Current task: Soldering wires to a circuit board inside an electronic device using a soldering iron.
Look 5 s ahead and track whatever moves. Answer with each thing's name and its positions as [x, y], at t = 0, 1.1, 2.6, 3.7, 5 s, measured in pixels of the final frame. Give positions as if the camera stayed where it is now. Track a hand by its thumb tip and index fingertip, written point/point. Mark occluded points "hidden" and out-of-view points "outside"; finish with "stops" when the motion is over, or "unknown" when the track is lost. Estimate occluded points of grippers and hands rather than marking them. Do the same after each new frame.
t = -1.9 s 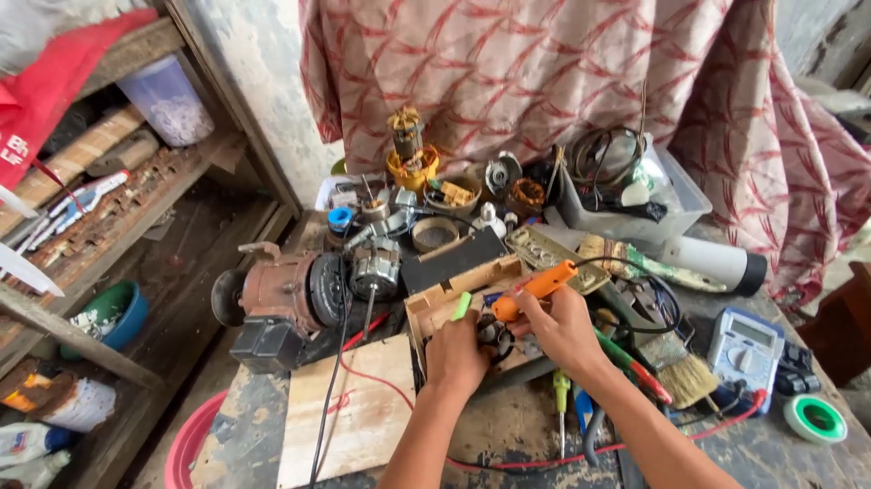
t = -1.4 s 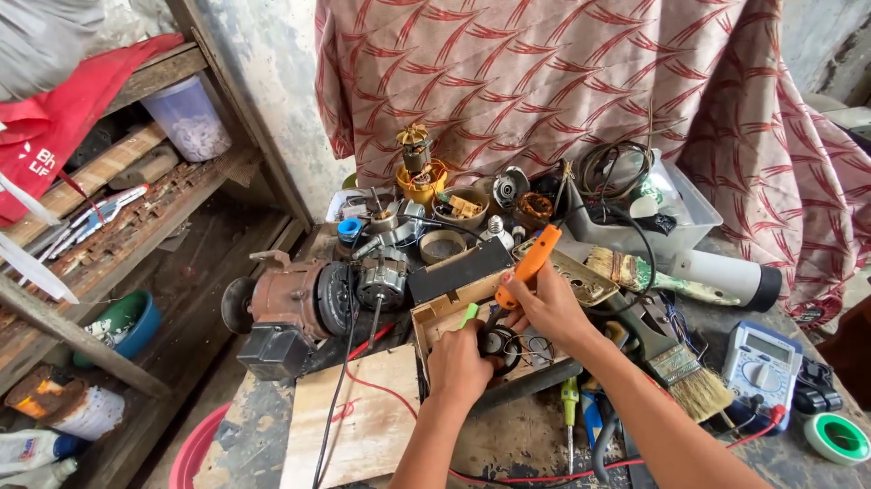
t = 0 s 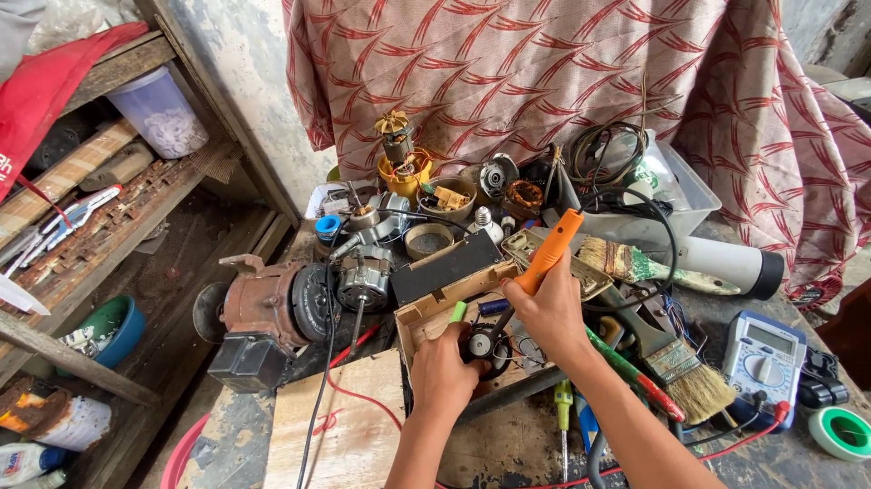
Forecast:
right hand: [508, 282]/[534, 259] [515, 280]/[530, 272] [518, 277]/[531, 266] [514, 276]/[529, 267] [513, 265]/[517, 274]

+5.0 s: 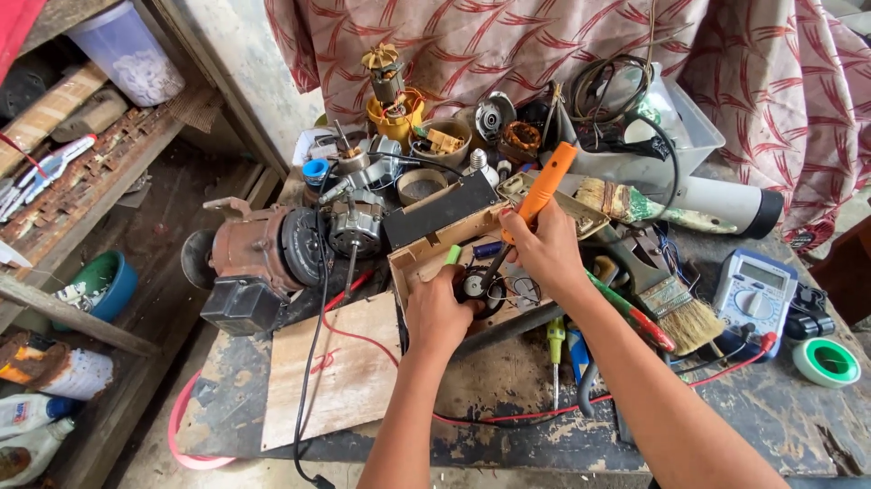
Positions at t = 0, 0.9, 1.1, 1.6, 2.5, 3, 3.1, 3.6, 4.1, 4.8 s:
orange soldering iron: [538, 194] [540, 193] [542, 193] [541, 194] [547, 200] [550, 202] [543, 201] [520, 211] [509, 217] [536, 199]
right hand: [506, 210]/[511, 220] [510, 207]/[512, 217] [509, 208]/[511, 217] [511, 209]/[513, 218] [514, 218]/[515, 219] [513, 218]/[514, 219] [507, 225]/[507, 221] [489, 235]/[494, 230] [483, 242]/[486, 238] [503, 220]/[502, 219]

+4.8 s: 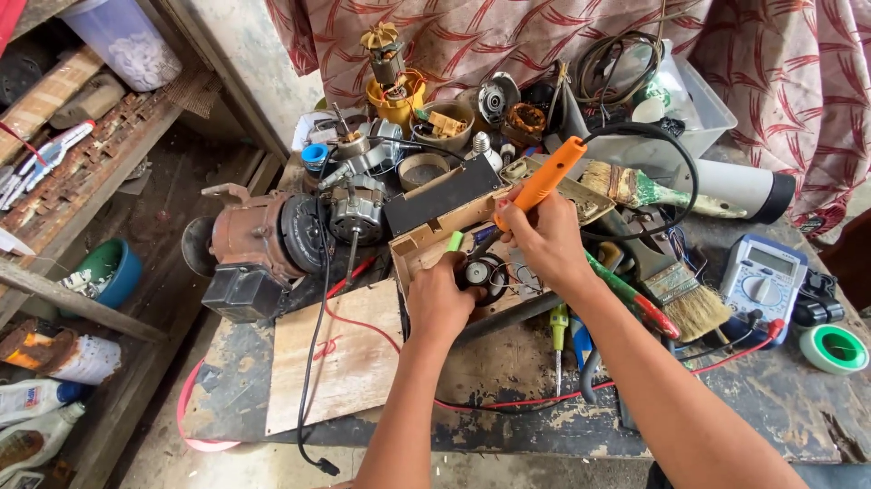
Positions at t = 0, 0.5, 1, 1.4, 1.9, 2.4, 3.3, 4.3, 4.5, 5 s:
orange soldering iron: [540, 183] [541, 180] [530, 184] [543, 181] [527, 186] [531, 189] [532, 188] [535, 193] [533, 190] [524, 192]
right hand: [506, 205]/[505, 204] [508, 199]/[509, 200] [499, 207]/[499, 208] [509, 202]/[507, 202] [498, 211]/[500, 212] [500, 217]/[500, 217] [501, 215]/[504, 215] [496, 214]/[498, 209] [498, 215]/[498, 213] [495, 221]/[492, 220]

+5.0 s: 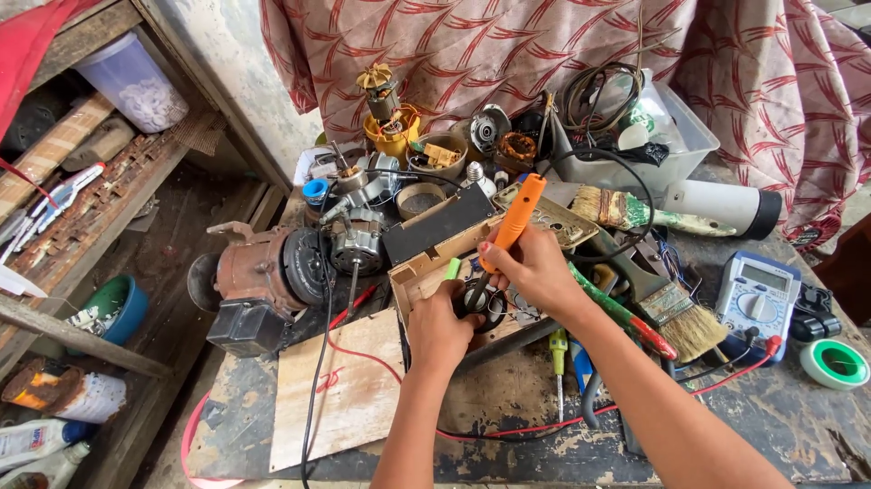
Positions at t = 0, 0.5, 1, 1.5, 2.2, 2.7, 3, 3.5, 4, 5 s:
orange soldering iron: [514, 220] [511, 224] [519, 217] [513, 222] [519, 217] [526, 216] [522, 216] [532, 215] [523, 216] [513, 219]
right hand: [488, 248]/[485, 247] [476, 247]/[482, 244] [485, 240]/[489, 239] [482, 248]/[485, 249] [489, 241]/[490, 244] [495, 242]/[494, 243] [497, 243]/[494, 244] [504, 238]/[501, 240] [496, 244]/[497, 242] [491, 247]/[491, 245]

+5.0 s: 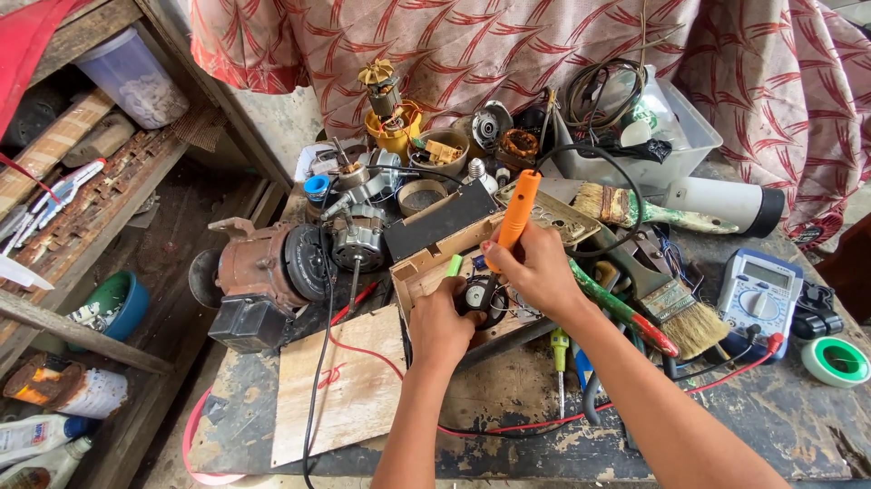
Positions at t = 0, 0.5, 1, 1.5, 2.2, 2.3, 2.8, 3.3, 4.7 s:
orange soldering iron: [514, 217] [541, 212] [520, 216] [533, 212] [524, 213] [521, 209] [531, 209] [539, 211] [529, 209]
right hand: [492, 245]/[492, 244] [506, 233]/[505, 233] [492, 243]/[493, 243] [503, 234]/[502, 237] [497, 241]/[497, 240] [494, 238]/[497, 239] [504, 231]/[506, 233] stops

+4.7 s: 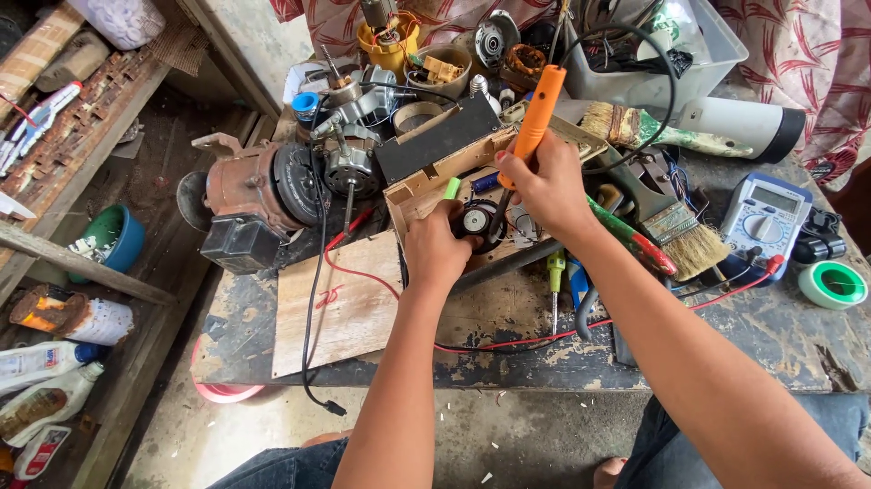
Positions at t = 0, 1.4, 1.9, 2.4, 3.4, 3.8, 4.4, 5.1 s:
orange soldering iron: [532, 126] [543, 109] [531, 112] [510, 112] [529, 119] [519, 125] [540, 115] [544, 115]
right hand: [504, 155]/[505, 160] [515, 140]/[516, 144] [504, 144]/[503, 147] [491, 146]/[492, 146] [496, 149]/[496, 154] [494, 160]/[495, 161] [508, 146]/[509, 148] [508, 141]/[508, 144]

